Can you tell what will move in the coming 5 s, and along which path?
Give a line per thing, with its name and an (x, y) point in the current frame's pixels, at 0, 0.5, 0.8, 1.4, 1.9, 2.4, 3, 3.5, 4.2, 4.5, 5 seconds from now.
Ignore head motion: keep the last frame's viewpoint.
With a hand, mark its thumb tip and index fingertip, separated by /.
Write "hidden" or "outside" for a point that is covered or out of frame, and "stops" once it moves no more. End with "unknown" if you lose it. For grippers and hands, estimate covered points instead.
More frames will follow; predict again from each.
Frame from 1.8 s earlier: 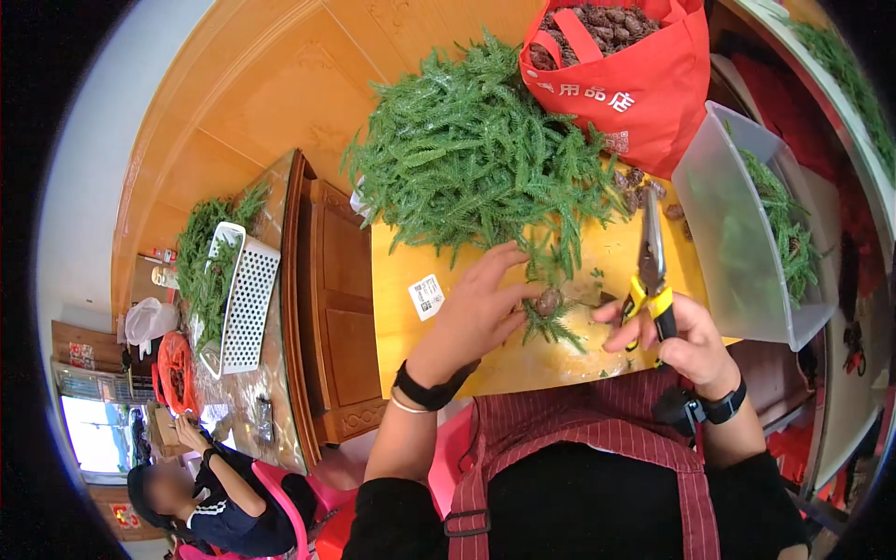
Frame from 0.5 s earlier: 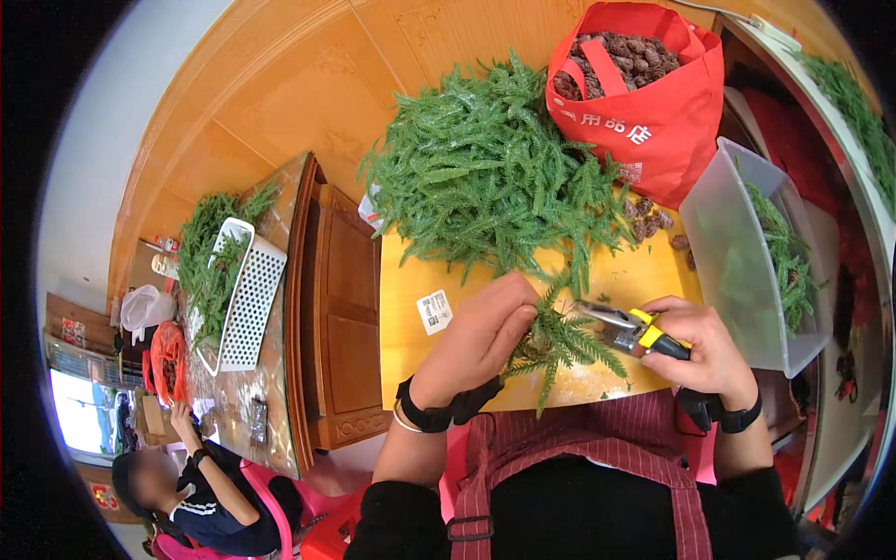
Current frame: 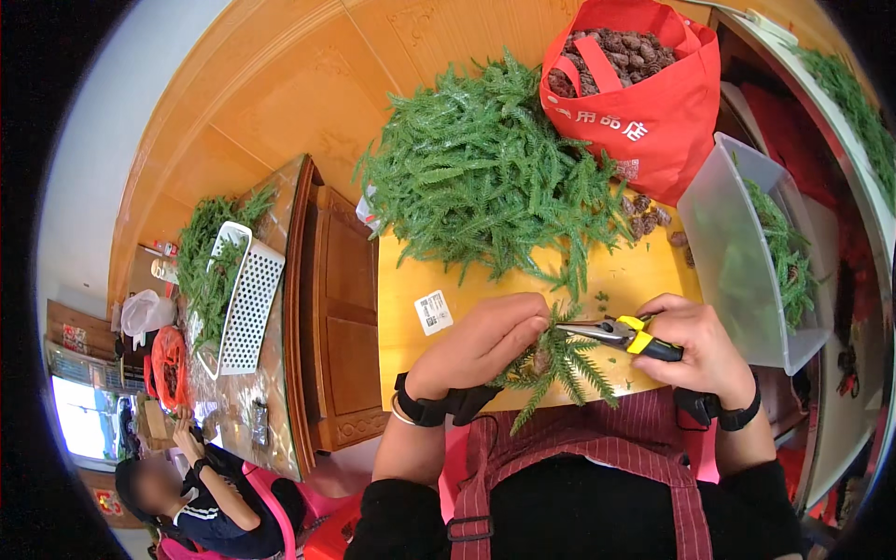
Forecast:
yellow and black needle-nose pliers: (624, 335) (624, 334) (630, 311) (627, 312) (619, 317) (634, 296) (636, 309) (636, 312) stops
green fir sprig with pine cone: (549, 356) (552, 350) (559, 307) (537, 308) (538, 329) (565, 289) (551, 301) (551, 317) (553, 323) stops
left hand: (540, 323)/(538, 330) (536, 317)/(546, 320) (594, 352)/(547, 285) (551, 306)/(529, 295) (538, 288)/(531, 287) (590, 320)/(564, 266) (554, 299)/(552, 262) (558, 314)/(560, 278) (555, 328)/(565, 295) stops
right hand: (638, 366)/(653, 352) (633, 365)/(654, 349) (637, 345)/(657, 335) (636, 341)/(661, 336) (632, 348)/(659, 341) (638, 332)/(657, 330) (635, 353)/(639, 334) (640, 359)/(646, 333) (646, 350)/(656, 321) (644, 354)/(657, 327) (646, 351)/(661, 327)

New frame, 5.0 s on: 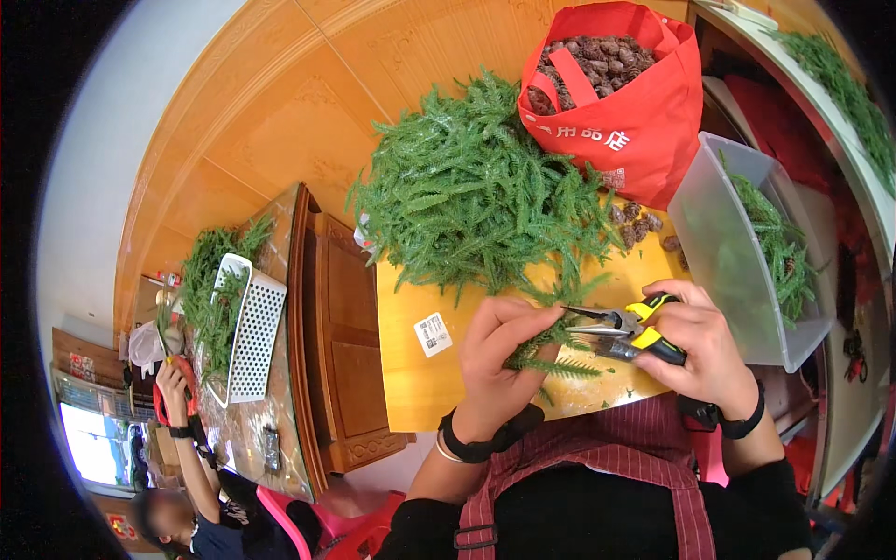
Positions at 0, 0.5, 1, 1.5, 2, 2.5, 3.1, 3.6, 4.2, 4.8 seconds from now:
yellow and black needle-nose pliers: (634, 325) (629, 329) (630, 325) (627, 340) (623, 315) (623, 324) (625, 328) (621, 339) (628, 323) (628, 337)
green fir sprig with pine cone: (543, 343) (549, 335) (545, 338) (532, 371) (547, 318) (528, 333) (529, 341) (526, 366) (547, 331) (532, 362)
left hand: (545, 345)/(555, 312) (548, 338)/(551, 307) (551, 340)/(548, 311) (518, 367)/(544, 347) (572, 336)/(537, 297) (544, 326)/(525, 314) (537, 325)/(528, 318) (535, 343)/(541, 332) (574, 359)/(535, 284) (533, 335)/(536, 318)
right hand: (639, 362)/(654, 337) (630, 366)/(640, 351) (630, 358)/(653, 344) (640, 357)/(663, 342) (628, 353)/(657, 343) (628, 358)/(654, 345) (626, 368)/(653, 347) (626, 377)/(650, 352) (631, 358)/(658, 345) (632, 366)/(657, 349)

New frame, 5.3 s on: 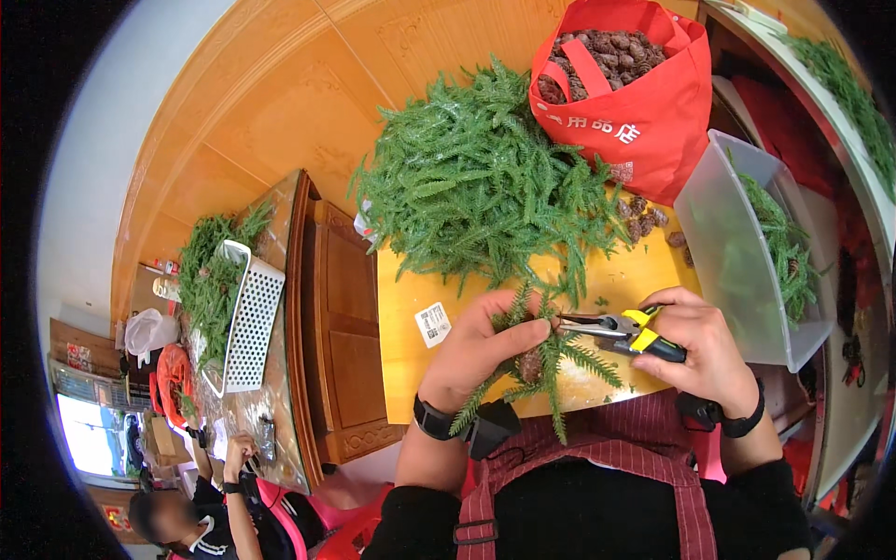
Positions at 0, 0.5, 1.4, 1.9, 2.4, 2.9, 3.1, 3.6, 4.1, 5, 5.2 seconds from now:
green fir sprig with pine cone: (533, 356) (534, 368) (557, 320) (537, 327) (539, 342) (536, 353) (533, 363) (535, 345) stops
left hand: (543, 323)/(551, 318) (547, 335)/(551, 341) (579, 348)/(546, 295) (556, 324)/(541, 303) (551, 326)/(549, 305) (549, 330)/(548, 313) (546, 334)/(551, 320) (548, 328)/(550, 318) (544, 327)/(547, 310) (552, 338)/(553, 320) (552, 340)/(554, 324)
right hand: (635, 369)/(659, 343) (632, 372)/(652, 343) (633, 359)/(658, 342) (633, 361)/(659, 344) (632, 362)/(658, 338) (631, 368)/(653, 340) (629, 369)/(651, 342) (635, 361)/(651, 335) (629, 371)/(637, 345) (635, 369)/(658, 337) (632, 370)/(656, 337)

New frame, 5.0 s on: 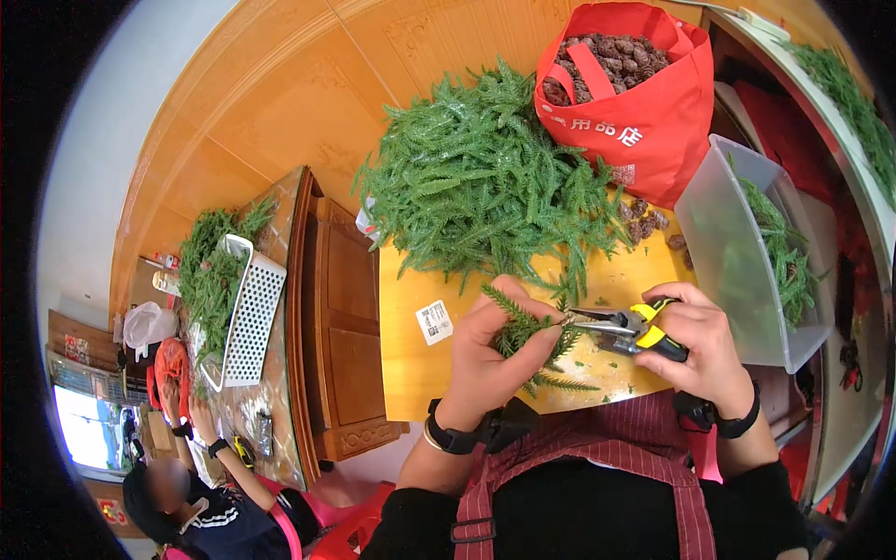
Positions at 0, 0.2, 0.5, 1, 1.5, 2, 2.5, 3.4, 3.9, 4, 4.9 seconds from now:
yellow and black needle-nose pliers: (637, 326) (636, 328) (633, 332) (628, 340) (629, 336) (642, 346) (636, 329) (631, 359) (625, 386) (629, 386) (629, 337)
green fir sprig with pine cone: (533, 336) (533, 337) (537, 353) (537, 365) (535, 362) (536, 315) (541, 321) (552, 334) (551, 342) (554, 347) (510, 309)
left hand: (554, 334)/(555, 316) (554, 336)/(557, 320) (551, 346)/(552, 332) (555, 356)/(552, 352) (556, 355)/(553, 351) (551, 320)/(541, 298) (561, 331)/(548, 303) (555, 344)/(561, 319) (554, 354)/(562, 331) (555, 355)/(562, 330) (521, 315)/(509, 297)
right hand: (635, 367)/(657, 336) (632, 367)/(656, 336) (631, 366)/(655, 339) (629, 375)/(648, 348) (633, 372)/(652, 345) (646, 386)/(666, 358) (632, 374)/(659, 344) (638, 401)/(665, 382) (646, 408)/(635, 428) (651, 407)/(645, 426) (629, 391)/(641, 370)

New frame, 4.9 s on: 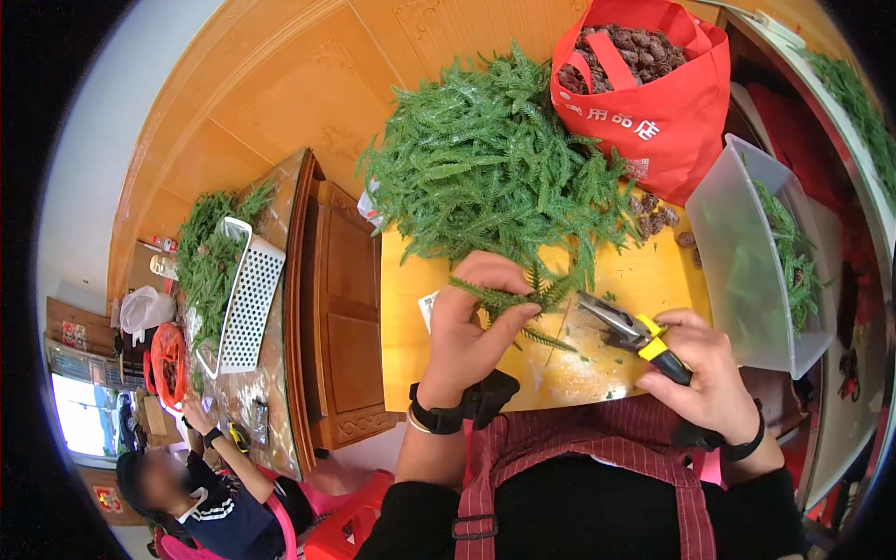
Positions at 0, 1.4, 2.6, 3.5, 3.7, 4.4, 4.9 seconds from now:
yellow and black needle-nose pliers: (640, 335) (631, 331) (642, 331) (641, 327) (641, 327) (655, 306) (653, 275)
green fir sprig with pine cone: (521, 301) (543, 333) (553, 332) (555, 342) (553, 344) (565, 322) (578, 302)
left hand: (532, 308)/(520, 289) (561, 338)/(553, 314) (571, 339)/(557, 318) (569, 352)/(563, 323) (564, 345)/(559, 316) (557, 313)/(561, 285) (553, 287)/(545, 263)
right hand: (638, 390)/(651, 369) (633, 360)/(656, 342) (635, 365)/(659, 339) (638, 355)/(663, 331) (638, 357)/(662, 333) (651, 343)/(651, 338) (658, 311)/(669, 300)

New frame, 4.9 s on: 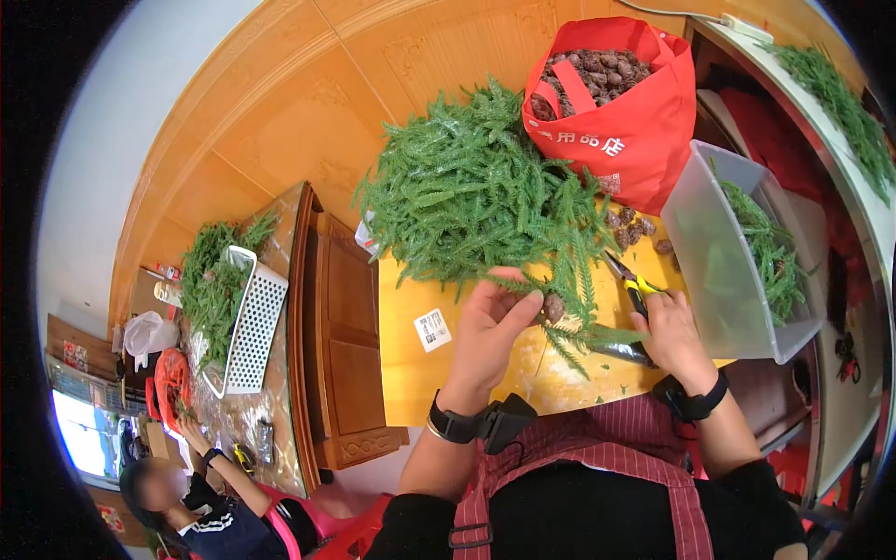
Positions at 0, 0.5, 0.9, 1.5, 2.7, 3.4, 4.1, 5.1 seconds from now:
green fir sprig with pine cone: (556, 308) (609, 351) (844, 240) hidden hidden hidden hidden hidden
green fir sprig: hidden hidden hidden hidden (507, 187) (527, 227) (552, 245) (553, 245)
left hand: (531, 296)/(524, 275) (585, 346)/(579, 312) (525, 316)/(513, 282) (475, 284)/(473, 264) (456, 200)/(437, 176) (508, 228)/(497, 212) (549, 262)/(543, 219) (549, 280)/(539, 241)
right hand: (641, 317)/(651, 305) (611, 381)/(619, 308) (831, 258)/(861, 230) (637, 328)/(631, 304) (519, 160)/(518, 156) (555, 237)/(560, 223) (576, 235)/(578, 225) (590, 263)/(575, 230)

